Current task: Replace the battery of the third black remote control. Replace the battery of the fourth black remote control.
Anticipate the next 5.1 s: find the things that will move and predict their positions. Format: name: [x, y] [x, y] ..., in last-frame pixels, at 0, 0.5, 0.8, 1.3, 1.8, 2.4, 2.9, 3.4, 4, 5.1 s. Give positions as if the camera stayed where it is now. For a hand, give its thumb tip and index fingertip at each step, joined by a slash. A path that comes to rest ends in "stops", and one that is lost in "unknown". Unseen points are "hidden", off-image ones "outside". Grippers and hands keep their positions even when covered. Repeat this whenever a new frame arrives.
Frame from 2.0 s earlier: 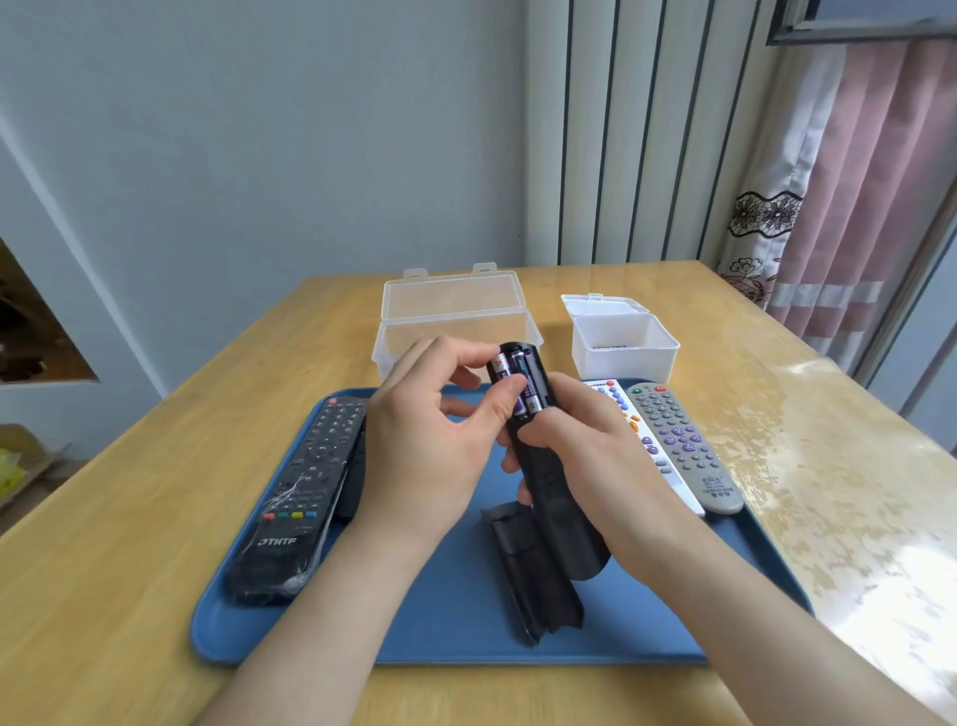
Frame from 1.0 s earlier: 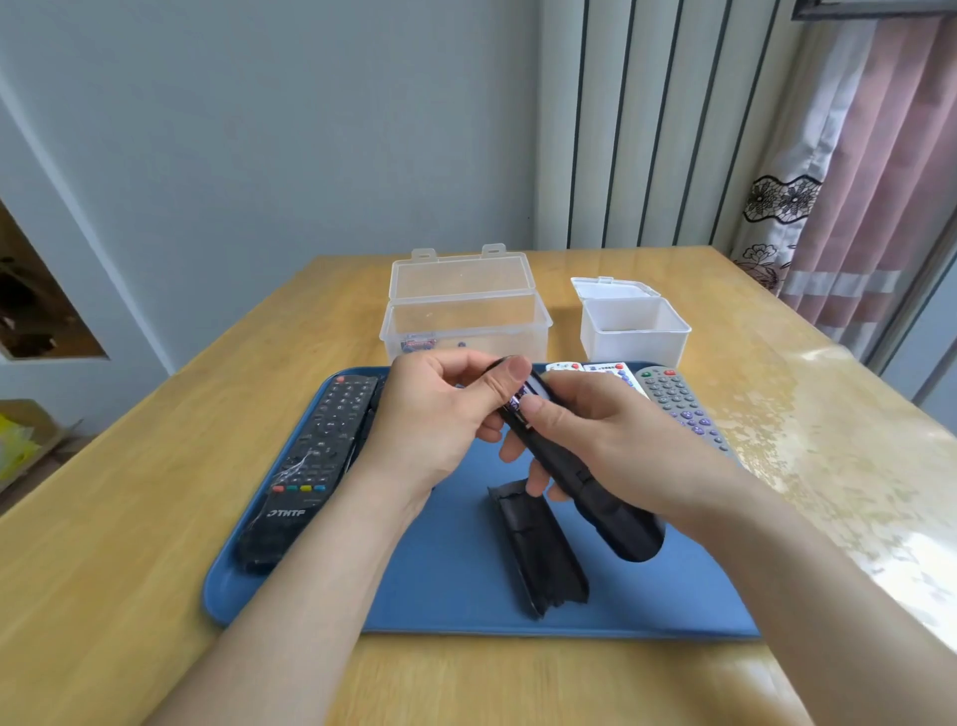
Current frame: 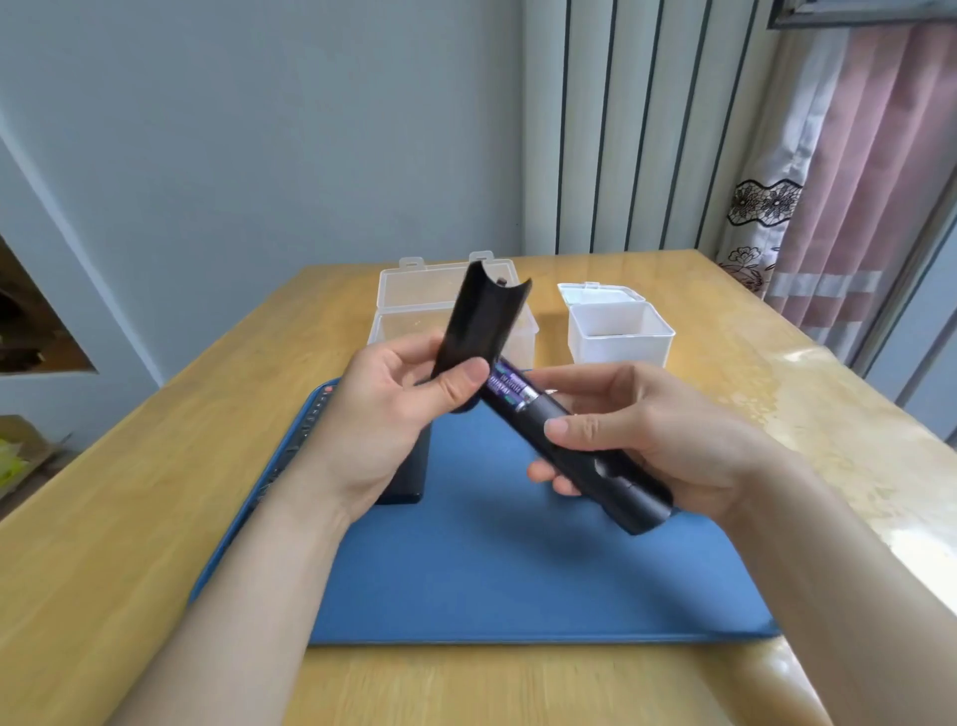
rounded black remote control: [576, 446] [574, 360] [590, 362] [573, 367] [570, 365] [566, 370] [594, 372] [622, 411] [609, 412] [512, 431]
long curved black battery cover: [478, 332] [502, 360] [513, 405] [528, 401] [526, 402] [538, 397] [575, 392] [616, 439] [610, 439] hidden
left hand: [497, 365]/[506, 353] [511, 387]/[521, 371] [503, 402]/[530, 361] [547, 435]/[536, 372] [553, 420]/[540, 366] [555, 405]/[550, 345] [577, 451]/[580, 337] [643, 528]/[617, 391] [649, 506]/[599, 409] [495, 439]/[522, 394]
right hand: [543, 440]/[508, 388] [578, 355]/[570, 350] [606, 328]/[585, 347] [609, 319]/[561, 353] [600, 321]/[555, 352] [587, 327]/[538, 365] [617, 321]/[578, 357] [629, 324]/[602, 344] [616, 328]/[571, 340] [515, 460]/[512, 424]

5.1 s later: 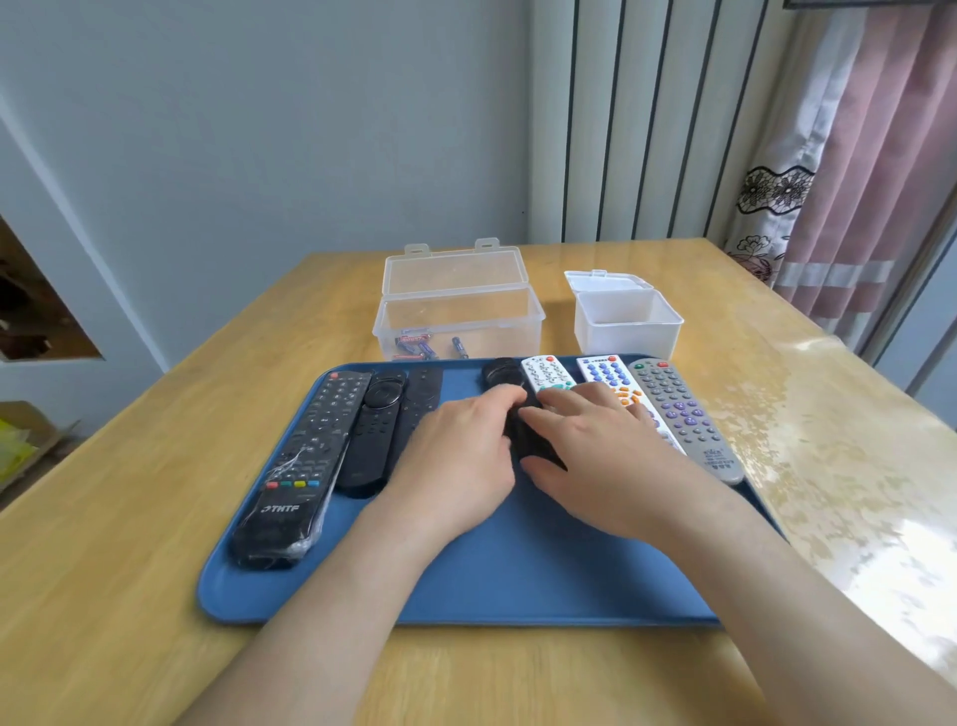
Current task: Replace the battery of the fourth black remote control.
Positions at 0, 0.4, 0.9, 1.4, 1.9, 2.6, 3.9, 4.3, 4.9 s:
rounded black remote control: [519, 416] [544, 461] stops
flat black remote control: [417, 412] [434, 404] [460, 364] [496, 355] [510, 355] [574, 332] [535, 344] [538, 343] [536, 353]
short flat black battery cover: hidden hidden [451, 417] [514, 420] [529, 422] [505, 378] [548, 553] stops
silver battery: hidden hidden hidden hidden hidden [571, 389] [535, 402] [544, 398] [506, 396]
silver battery: hidden hidden hidden hidden hidden [589, 388] [555, 397] [558, 398] [549, 389]
left hand: [500, 425]/[528, 380] [463, 436]/[436, 419] [462, 369]/[456, 332] [510, 345]/[515, 376] [523, 349]/[512, 337] [480, 322]/[512, 342] [551, 420]/[535, 383] [541, 425]/[557, 373] [533, 396]/[555, 353]
right hand: [521, 446]/[518, 410] [496, 459]/[519, 442] [523, 373]/[539, 426] [513, 365]/[479, 381] [516, 378]/[496, 339] [590, 332]/[548, 337] [558, 340]/[507, 369] [546, 358]/[524, 375] [543, 406]/[501, 378]

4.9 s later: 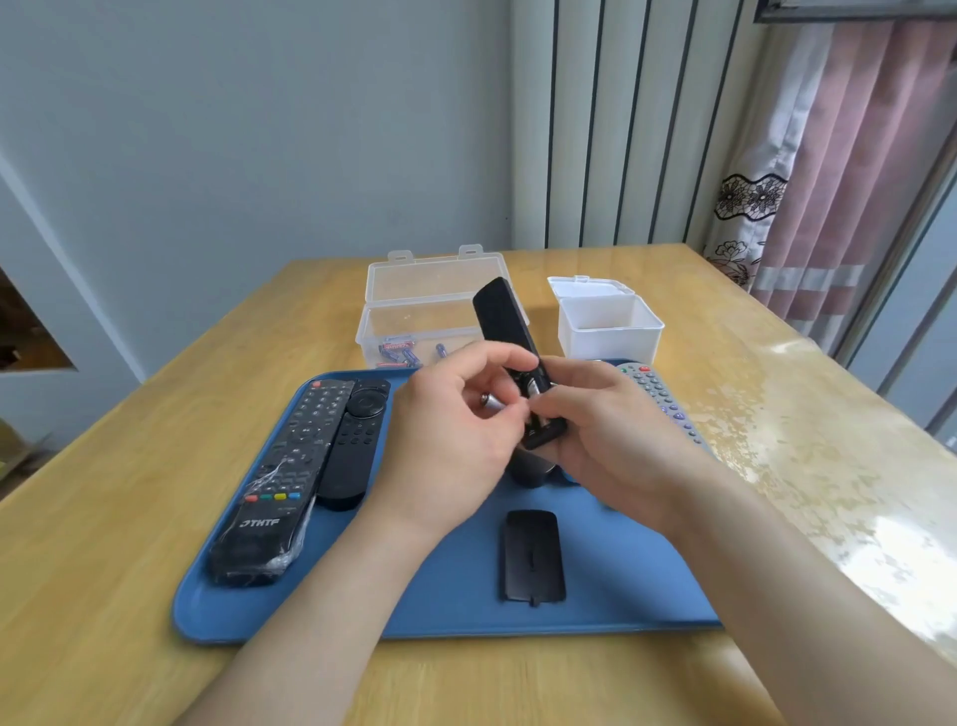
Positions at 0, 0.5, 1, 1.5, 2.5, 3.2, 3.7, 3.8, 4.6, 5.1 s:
flat black remote control: [519, 361] [556, 410] [549, 421] [539, 427] [519, 446] [527, 439] [558, 437] [586, 420] [660, 331] [569, 331]
silver battery: [490, 403] hidden hidden hidden hidden [447, 385] hidden hidden hidden hidden
silver battery: [534, 395] [562, 330] [531, 353] [518, 365] [478, 371] [484, 344] [430, 379] [446, 379] hidden hidden
left hand: [517, 402]/[539, 360] [556, 412]/[525, 420] [508, 350]/[503, 361] [482, 357]/[500, 327] [444, 324]/[475, 326] [501, 338]/[477, 343] [439, 352]/[456, 360] [455, 348]/[469, 368] [586, 257]/[612, 251] [389, 304]/[419, 306]
right hand: [528, 412]/[485, 384] [548, 338]/[533, 350] [534, 346]/[508, 358] [538, 330]/[497, 368] [479, 377]/[471, 403] [482, 363]/[485, 389] [505, 381]/[520, 374] [530, 363]/[545, 361] [647, 292]/[637, 284] [527, 297]/[523, 291]

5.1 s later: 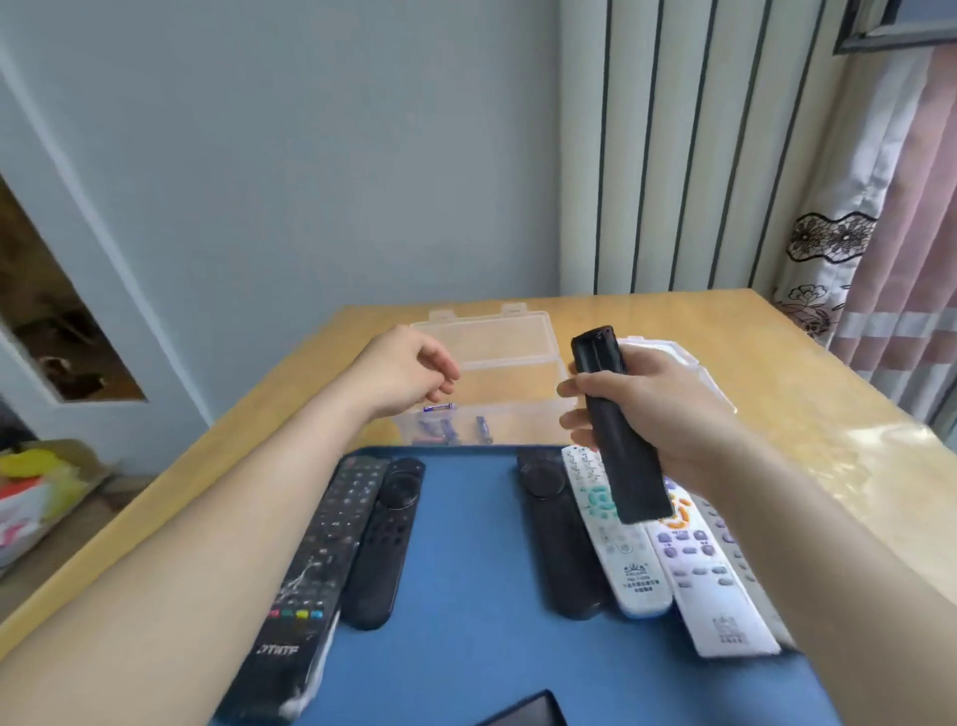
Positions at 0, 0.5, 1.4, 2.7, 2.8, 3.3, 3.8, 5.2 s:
flat black remote control: [621, 425] [538, 375] [504, 328] [614, 572] [610, 571] [587, 578] [571, 590] [581, 601]
purple battery: hidden hidden [450, 350] [527, 490] [524, 496] [501, 488] [486, 474] [553, 488]
purple battery: hidden hidden [405, 362] [477, 549] [473, 543] [452, 512] [431, 481] [466, 509]
left hand: [425, 378]/[455, 382] [455, 430]/[462, 420] [405, 361]/[413, 338] [519, 509]/[518, 484] [512, 492]/[522, 485] [483, 490]/[497, 465] [475, 471]/[469, 435] [466, 487]/[493, 441]
right hand: [573, 386]/[568, 376] [504, 380]/[500, 376] [448, 352]/[460, 337] [541, 487]/[565, 483] [527, 500]/[555, 491] [511, 506]/[515, 489] [504, 525]/[502, 509] [537, 489]/[505, 504]

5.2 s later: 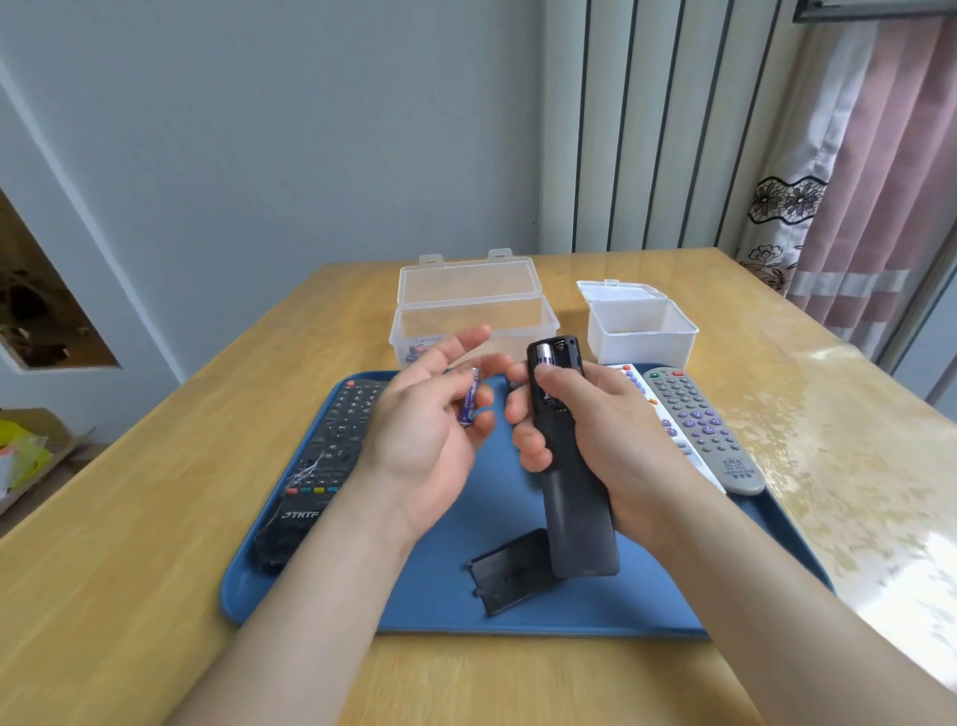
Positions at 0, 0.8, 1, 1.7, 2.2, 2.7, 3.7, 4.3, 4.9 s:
flat black remote control: [570, 457] [575, 445] [580, 438] [582, 437] [571, 446] [573, 457] [544, 481] [614, 443] [590, 439]
short flat black battery cover: [514, 572] [514, 572] [514, 572] [514, 572] [514, 572] [514, 572] [514, 572] [525, 582] [513, 402]
purple battery: [546, 367] [562, 364] [569, 357] [573, 355] [558, 361] [549, 361] [496, 392] [560, 366] [557, 351]
purple battery: [468, 397] [509, 370] [514, 369] [499, 354] [500, 345] [554, 389] [513, 388] [575, 360] [575, 350]
left hand: [469, 376]/[492, 338] [500, 342]/[506, 329] [506, 350]/[514, 339] [482, 338]/[475, 328] [521, 364]/[505, 319] [565, 410]/[569, 371] [533, 411]/[522, 365] [553, 590]/[534, 537] [486, 411]/[531, 372]
right hand: [532, 369]/[505, 382] [506, 390]/[520, 346] [513, 383]/[528, 337] [510, 382]/[521, 337] [503, 383]/[512, 356] [590, 317]/[511, 367] [528, 334]/[455, 408] [562, 368]/[540, 370] [527, 371]/[521, 362]

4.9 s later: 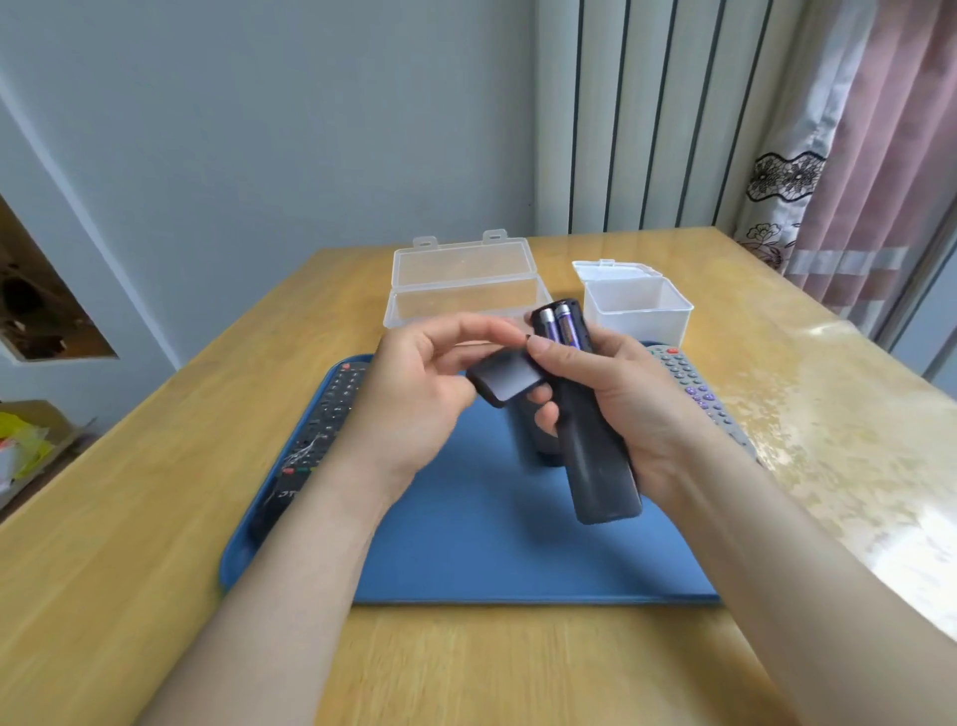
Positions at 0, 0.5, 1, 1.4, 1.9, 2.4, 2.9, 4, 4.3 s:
flat black remote control: [583, 413] [592, 442] [527, 345] [571, 332] [586, 326] [587, 323] [607, 323] [473, 383] [491, 416]
short flat black battery cover: [504, 374] [482, 348] [412, 325] [512, 366] [525, 363] [525, 361] [545, 368] hidden hidden
purple battery: [550, 326] [532, 382] [456, 349] hidden hidden hidden hidden hidden hidden
purple battery: [568, 325] [545, 373] [462, 334] hidden hidden hidden hidden hidden hidden
left hand: [480, 387]/[523, 347] [494, 351]/[504, 343] [429, 326]/[435, 306] [518, 359]/[526, 322] [541, 378]/[531, 323] [544, 378]/[533, 325] [547, 409]/[550, 332] [478, 392]/[469, 340] [486, 412]/[477, 397]
right hand: [520, 346]/[514, 338] [562, 295]/[492, 388] [595, 350]/[562, 339] [569, 313]/[541, 333] [579, 307]/[560, 328] [581, 303]/[560, 330] [588, 297]/[572, 315] [524, 406]/[526, 347] [522, 458]/[515, 407]

